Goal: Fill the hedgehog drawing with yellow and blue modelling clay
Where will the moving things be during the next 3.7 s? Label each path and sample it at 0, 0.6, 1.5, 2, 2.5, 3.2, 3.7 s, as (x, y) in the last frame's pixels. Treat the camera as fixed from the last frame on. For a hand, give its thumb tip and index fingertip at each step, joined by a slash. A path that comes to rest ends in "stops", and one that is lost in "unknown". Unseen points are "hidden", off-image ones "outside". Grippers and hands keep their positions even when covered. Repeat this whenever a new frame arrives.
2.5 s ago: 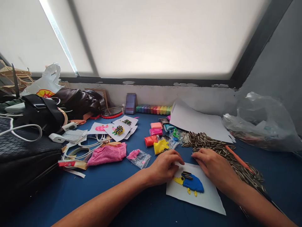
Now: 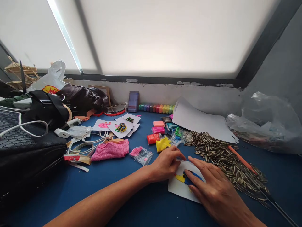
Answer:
left hand: (176, 163)/(186, 162) (189, 172)/(187, 164) (189, 171)/(188, 164) (187, 163)/(188, 165) (189, 177)/(191, 174) (179, 159)/(185, 161) (179, 163)/(186, 167)
right hand: (193, 180)/(185, 171) (197, 176)/(195, 177) (195, 174)/(195, 180) (197, 173)/(197, 179) (195, 173)/(195, 180) (198, 173)/(191, 173) (193, 173)/(188, 175)

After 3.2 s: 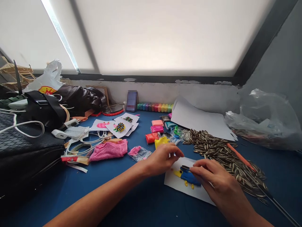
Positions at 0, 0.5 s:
left hand: (178, 157)/(184, 159) (178, 162)/(185, 165)

